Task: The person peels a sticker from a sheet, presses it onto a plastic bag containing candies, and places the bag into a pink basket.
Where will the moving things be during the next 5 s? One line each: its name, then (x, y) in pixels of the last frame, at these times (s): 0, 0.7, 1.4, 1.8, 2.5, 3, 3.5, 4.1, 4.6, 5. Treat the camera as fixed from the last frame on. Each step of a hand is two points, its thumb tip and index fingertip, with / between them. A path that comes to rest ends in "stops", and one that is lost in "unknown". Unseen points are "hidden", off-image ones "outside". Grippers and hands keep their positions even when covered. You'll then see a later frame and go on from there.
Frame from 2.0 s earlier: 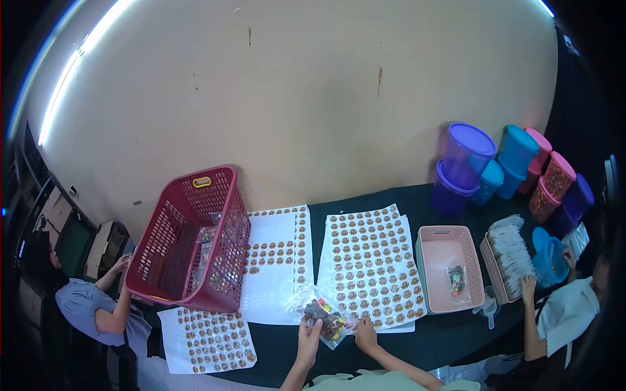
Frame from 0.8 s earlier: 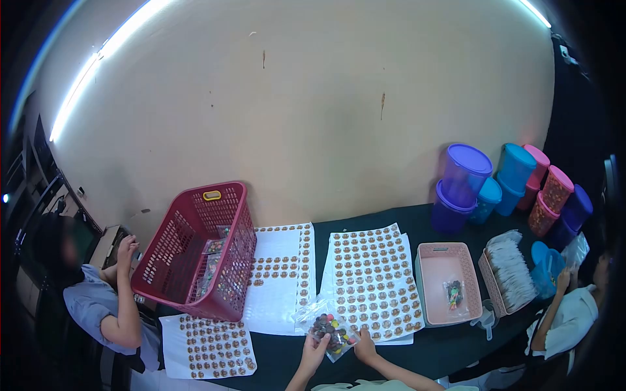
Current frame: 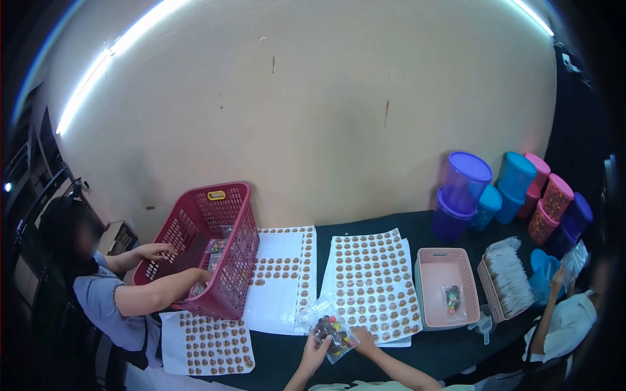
round brown sticker: hidden hidden (357, 332) (359, 312) (339, 332) (338, 330) (338, 335) (336, 331) stops
right hand: (348, 340)/(351, 331) (354, 339)/(354, 333) (352, 337)/(354, 335) (360, 317)/(364, 310) (345, 329)/(350, 315) (355, 318)/(366, 300) (337, 335)/(344, 323) (340, 332)/(339, 325) (336, 328)/(338, 327) (341, 326)/(338, 323)

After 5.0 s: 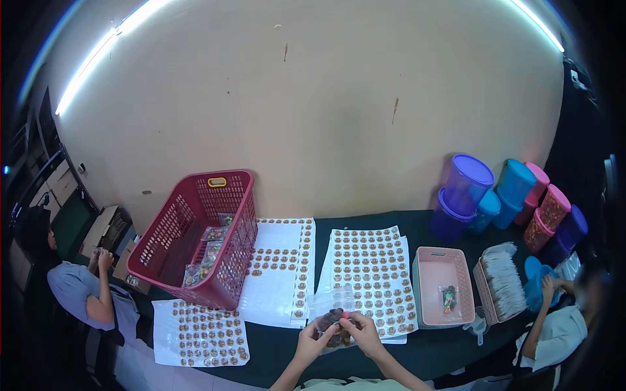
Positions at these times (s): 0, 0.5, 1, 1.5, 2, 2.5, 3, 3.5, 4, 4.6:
large clear bag of mostly dark candies: (334, 320) (333, 320) (329, 323) (328, 325) (327, 333) (315, 327) (313, 329) (306, 333) (308, 330) (326, 310)
round brown sticker: (336, 326) (336, 323) (330, 328) (330, 328) (328, 337) (314, 333) hidden hidden hidden hidden
left hand: (333, 328)/(332, 318) (327, 328)/(327, 319) (324, 332)/(324, 322) (324, 333)/(323, 323) (311, 325)/(317, 322) (298, 315)/(307, 315) (306, 322)/(309, 320) (302, 321)/(303, 322) (300, 317)/(300, 315) (338, 338)/(324, 309)
right hand: (343, 321)/(340, 318) (340, 325)/(338, 318) (336, 333)/(337, 321) (335, 335)/(336, 322) (331, 333)/(336, 329) (320, 341)/(326, 327) (320, 323)/(332, 303) (315, 327)/(318, 326) (324, 327)/(329, 328) (334, 322)/(336, 325)

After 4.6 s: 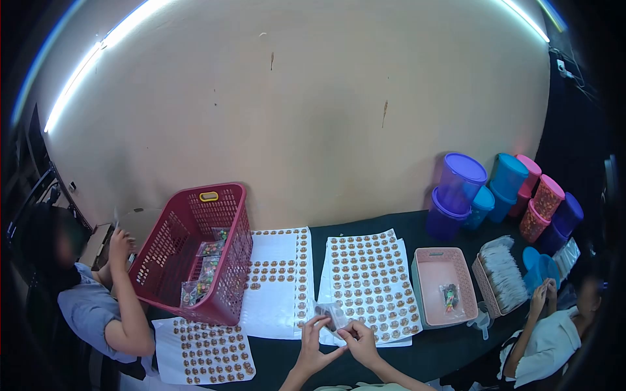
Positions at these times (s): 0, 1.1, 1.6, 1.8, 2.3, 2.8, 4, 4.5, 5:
large clear bag of mostly dark candies: (331, 321) (344, 328) (331, 335) (326, 336) (346, 327) (209, 278) (197, 292) stops
large clear bag of colorful candies: hidden hidden hidden hidden (501, 295) (501, 295) (409, 300) (327, 333) (310, 331)
left hand: (345, 347)/(328, 320) (339, 337)/(339, 328) (323, 322)/(324, 321) (314, 316)/(317, 318) (341, 345)/(338, 333) (218, 302)/(216, 291) (320, 336)/(310, 320) (316, 329)/(300, 315) (297, 328)/(289, 318)
right hand: (339, 332)/(342, 334) (348, 330)/(358, 319) (339, 332)/(342, 330) (340, 333)/(341, 331) (371, 315)/(366, 314) (430, 294)/(435, 286) (422, 309)/(410, 294) (351, 339)/(350, 327) (368, 353)/(368, 343)

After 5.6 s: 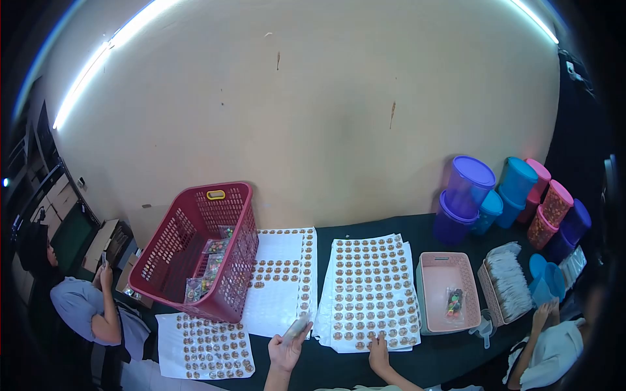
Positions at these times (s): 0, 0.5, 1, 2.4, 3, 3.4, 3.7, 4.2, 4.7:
large clear bag of colorful candies: (295, 329) (296, 315) (323, 336) (337, 326) (338, 325) (339, 328) (339, 328) stops
round brown sticker: hidden hidden (371, 344) (343, 334) stops
left hand: (287, 340)/(298, 320) (298, 328)/(312, 324) (326, 344)/(331, 356) (340, 342)/(337, 331) stops
right hand: (371, 346)/(374, 341) (371, 347)/(374, 343) (369, 347)/(372, 345) (348, 334)/(349, 327) (350, 331)/(353, 324) (349, 333)/(353, 325) (349, 333)/(353, 326) (349, 333)/(354, 326) (345, 336)/(352, 331)

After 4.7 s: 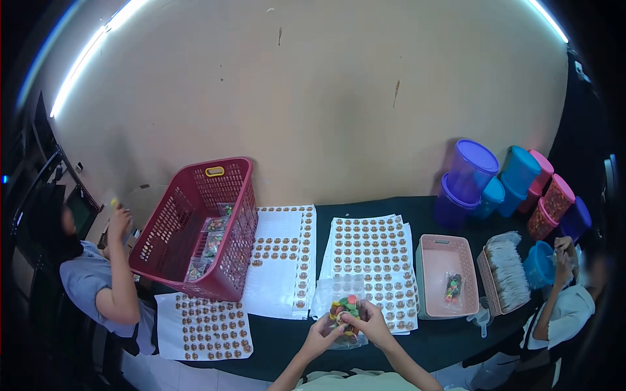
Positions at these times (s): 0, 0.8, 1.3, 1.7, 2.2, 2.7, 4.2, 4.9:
large clear bag of colorful candies: (342, 312) (335, 311) (336, 308) (335, 310) (334, 312) (332, 311) (321, 334) (320, 330)
left hand: (340, 326)/(340, 312) (332, 318)/(334, 310) (337, 326)/(333, 313) (336, 324)/(332, 309) (331, 318)/(333, 311) (328, 316)/(331, 312) (327, 317)/(328, 317) (314, 314)/(317, 312)
right hand: (344, 317)/(350, 312) (342, 320)/(343, 309) (338, 316)/(341, 307) (343, 313)/(343, 308) (342, 315)/(342, 310) (340, 321)/(340, 310) (339, 324)/(342, 322) (344, 325)/(345, 325)

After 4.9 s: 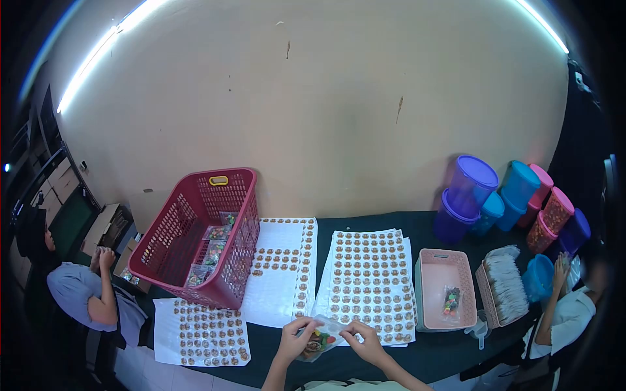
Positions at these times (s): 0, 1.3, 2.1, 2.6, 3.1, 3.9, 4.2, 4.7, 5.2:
large clear bag of colorful candies: (320, 338) (312, 330) (218, 268) (195, 266) (210, 263) stops
small clear bag of colorful candies: (451, 301) (451, 301) (451, 301) (451, 301) (451, 298) (432, 290) (363, 314) (309, 319) (311, 318)
left hand: (313, 323)/(317, 322) (301, 317)/(304, 318) (237, 280)/(229, 270) (183, 260)/(199, 252) (188, 265)/(196, 257) (337, 334)/(338, 329) (359, 350)/(342, 324) (318, 334)/(316, 326) (317, 332)/(316, 325)
right hand: (343, 335)/(344, 335) (332, 338)/(335, 335) (371, 315)/(366, 312) (389, 314)/(385, 312) (437, 323)/(458, 300) (439, 295)/(437, 299) (378, 320)/(374, 323) (354, 334)/(358, 331) (356, 338)/(359, 335)

